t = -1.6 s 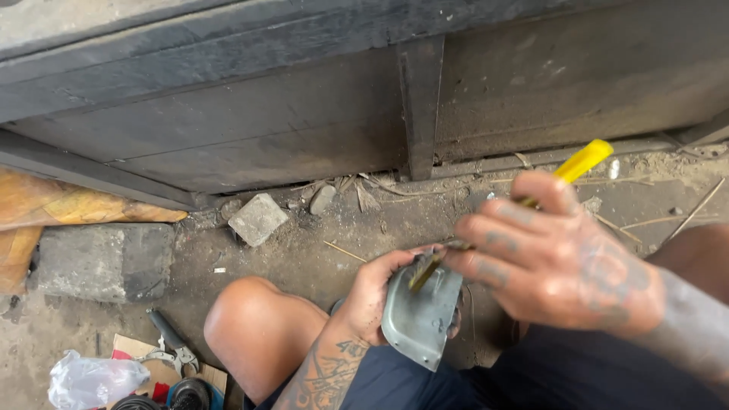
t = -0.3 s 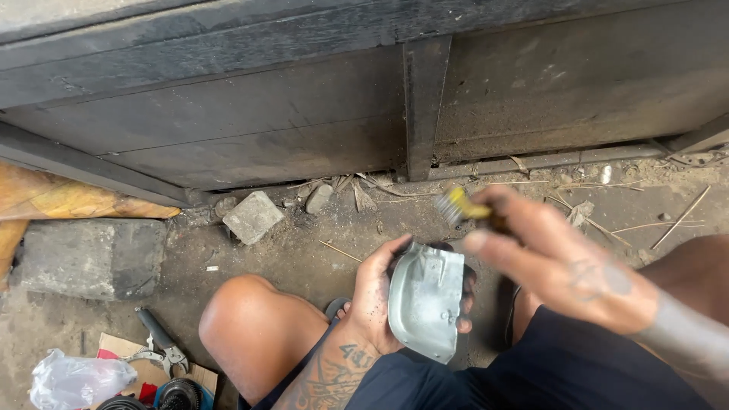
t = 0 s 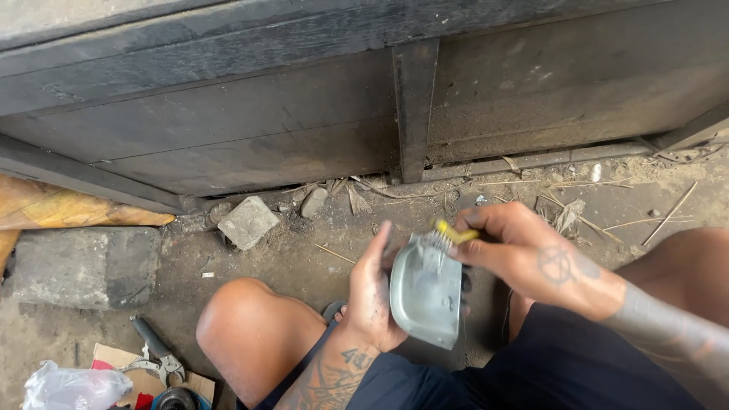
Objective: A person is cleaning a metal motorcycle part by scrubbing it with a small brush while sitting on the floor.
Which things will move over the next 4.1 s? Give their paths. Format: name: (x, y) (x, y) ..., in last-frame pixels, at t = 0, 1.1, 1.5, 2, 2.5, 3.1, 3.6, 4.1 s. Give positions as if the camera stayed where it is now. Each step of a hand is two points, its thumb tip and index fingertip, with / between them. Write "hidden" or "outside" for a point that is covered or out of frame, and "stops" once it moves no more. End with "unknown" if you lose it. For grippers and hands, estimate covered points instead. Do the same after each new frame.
silver metal motorcycle cover: (427, 292) (384, 260) (385, 274) (381, 279) (374, 278) (370, 276) (394, 300) (393, 286)
yellow-handled wire brush: (476, 235) (531, 174) (490, 202) (481, 205) (482, 207) (511, 193) (516, 212) (519, 214)
left hand: (387, 226)/(444, 239) (415, 295)/(353, 229) (418, 305)/(356, 241) (403, 314)/(346, 240) (397, 315)/(344, 239) (389, 324)/(330, 245) (420, 353)/(365, 279) (425, 323)/(371, 254)
right hand: (450, 248)/(452, 261) (480, 206)/(483, 203) (462, 213)/(458, 207) (449, 227)/(448, 218) (452, 228)/(452, 217) (474, 208)/(475, 208) (484, 232)/(480, 221) (471, 244)/(465, 242)

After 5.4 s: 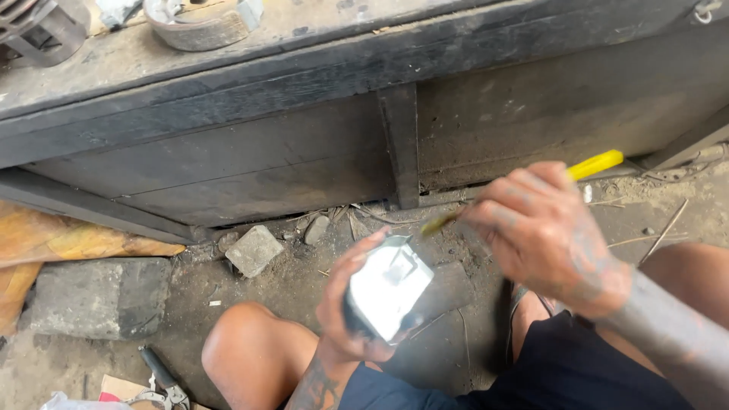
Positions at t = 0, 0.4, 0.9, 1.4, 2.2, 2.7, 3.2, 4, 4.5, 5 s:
silver metal motorcycle cover: (387, 287) (399, 285) (382, 267) (412, 257) (393, 294) (398, 296) (402, 294) (397, 287) (392, 285) (387, 281)
yellow-handled wire brush: (522, 194) (486, 232) (464, 263) (471, 218) (502, 213) (460, 245) (465, 227) (470, 236) (475, 237) (472, 222)
left hand: (415, 325)/(364, 262) (418, 316)/(365, 248) (416, 301)/(367, 234) (421, 300)/(409, 238) (394, 352)/(384, 254) (425, 334)/(387, 272) (425, 329)/(387, 273) (425, 323)/(379, 263) (429, 320)/(371, 262) (415, 322)/(365, 262)
right hand: (467, 220)/(462, 227) (444, 247)/(439, 244) (441, 286)/(435, 263) (443, 233)/(447, 237) (479, 209)/(489, 243) (427, 259)/(447, 265) (420, 260)/(440, 264) (422, 260)/(443, 267) (426, 259)/(445, 266) (418, 247)/(444, 254)

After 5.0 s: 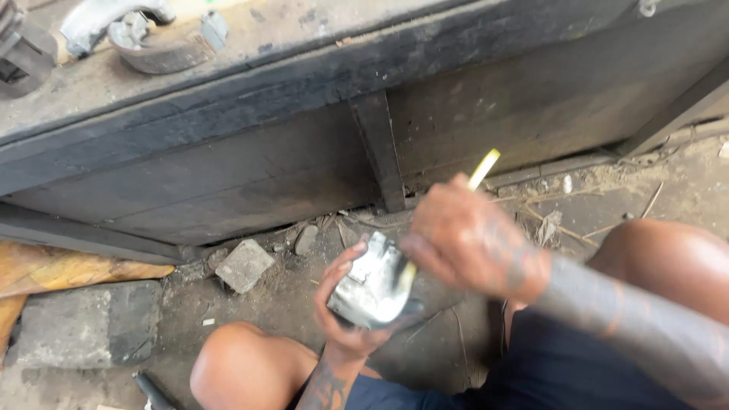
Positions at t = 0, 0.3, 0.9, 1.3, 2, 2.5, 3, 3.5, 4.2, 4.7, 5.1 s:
silver metal motorcycle cover: (370, 285) (363, 288) (383, 283) (377, 286) (380, 290) (374, 279) (381, 264) (375, 262) (361, 236) (356, 241) (344, 246)
yellow-handled wire brush: (448, 221) (427, 246) (442, 207) (429, 239) (444, 214) (454, 196) (447, 197) (456, 215) (469, 275) (457, 287) (426, 296)
left hand: (400, 323)/(348, 268) (400, 328)/(350, 269) (418, 308)/(360, 262) (407, 303)/(361, 268) (404, 321)/(356, 273) (413, 311)/(350, 260) (421, 292)/(365, 245) (397, 297)/(365, 226) (331, 242)/(373, 205) (319, 233)/(358, 206) (303, 226)/(347, 220)
right hand: (398, 249)/(424, 254) (384, 265)/(405, 269) (391, 230)/(422, 238) (384, 256)/(408, 262) (389, 253)/(412, 256) (395, 231)/(421, 242) (395, 228)/(415, 236) (410, 225)/(419, 230) (467, 297)/(448, 241) (461, 309)/(448, 271) (441, 311)/(411, 283)

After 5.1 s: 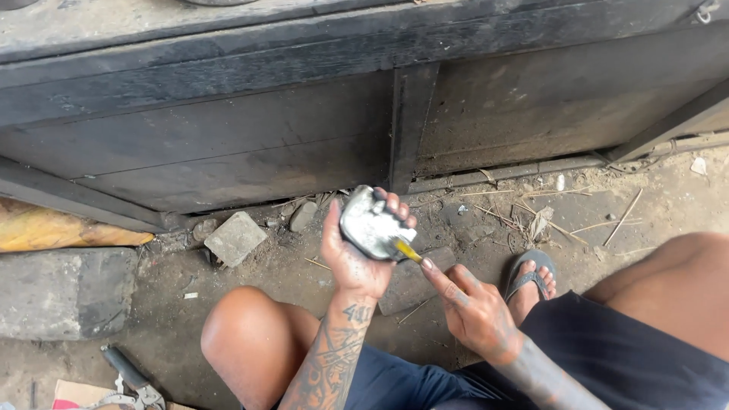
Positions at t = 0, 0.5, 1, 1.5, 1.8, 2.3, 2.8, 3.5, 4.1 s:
silver metal motorcycle cover: (374, 224) (352, 223) (358, 233) stops
yellow-handled wire brush: (444, 280) (457, 290) (446, 295) (446, 299) (450, 286) (448, 278) (439, 286) (440, 285) (444, 270)
left hand: (331, 200)/(379, 197) (313, 202)/(356, 200) (319, 207)/(364, 208) (317, 211)/(367, 207) (318, 211)/(368, 208) (315, 209)/(365, 205) (313, 207)/(360, 203) stops
right hand: (457, 296)/(432, 266) (464, 300)/(443, 274) (455, 301)/(434, 281) (458, 305)/(438, 279) (461, 300)/(438, 276) (464, 294)/(434, 270) (466, 288)/(432, 266) stops

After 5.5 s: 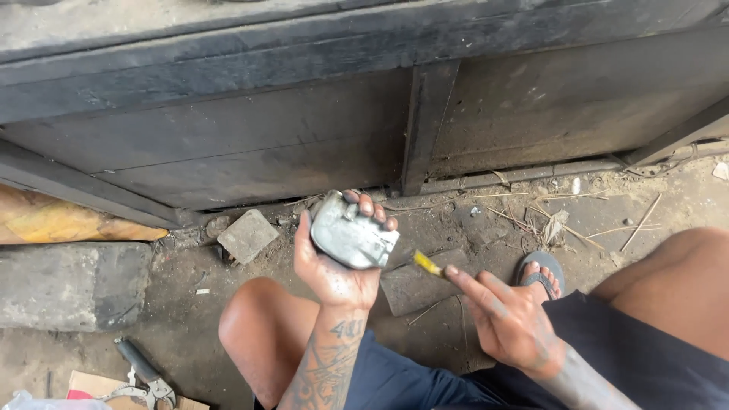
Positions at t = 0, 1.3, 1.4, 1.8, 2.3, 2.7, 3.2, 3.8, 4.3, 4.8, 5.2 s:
silver metal motorcycle cover: (351, 232) (359, 230) (359, 232) (361, 231) (360, 231) (360, 230) (358, 235) (367, 233) (372, 230) (380, 237) (373, 229)
yellow-handled wire brush: (467, 287) (438, 254) (431, 275) (433, 273) (442, 255) (441, 255) (434, 273) (543, 215) (539, 167) (486, 213) (493, 210)
left hand: (307, 211)/(351, 201) (315, 211)/(357, 200) (317, 211)/(357, 200) (316, 212)/(358, 201) (318, 213)/(357, 201) (315, 213)/(356, 200) (315, 215)/(356, 201) (317, 212)/(362, 199) (329, 211)/(362, 201) (342, 215)/(380, 202) (325, 214)/(362, 199)
right hand: (471, 294)/(460, 259) (446, 264)/(414, 242) (443, 270)/(411, 249) (441, 272)/(413, 251) (449, 267)/(417, 245) (452, 270)/(415, 248) (449, 270)/(416, 249) (532, 224)/(527, 201) (482, 195)/(479, 193) (450, 225)/(459, 224) (462, 223)/(469, 218)

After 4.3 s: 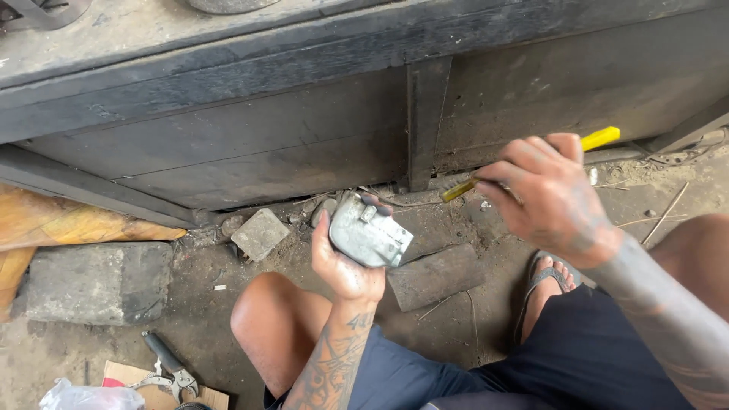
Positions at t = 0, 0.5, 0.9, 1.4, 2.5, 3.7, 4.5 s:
silver metal motorcycle cover: (368, 231) (377, 238) (369, 231) (374, 235) (375, 241) (374, 240) (388, 244)
yellow-handled wire brush: (531, 164) (479, 212) (487, 209) (483, 248) (466, 242) (480, 250) (474, 251)
left hand: (325, 215)/(357, 203) (339, 218)/(377, 203) (321, 217)/(358, 201) (334, 224)/(375, 207) (320, 225)/(351, 205) (329, 224)/(373, 208) (335, 225)/(368, 211)
right hand: (475, 194)/(472, 192) (444, 225)/(453, 223) (457, 222)/(463, 217) (441, 253)/(452, 250) (434, 247)/(443, 254) (442, 255)/(442, 249) (445, 258)/(449, 256)

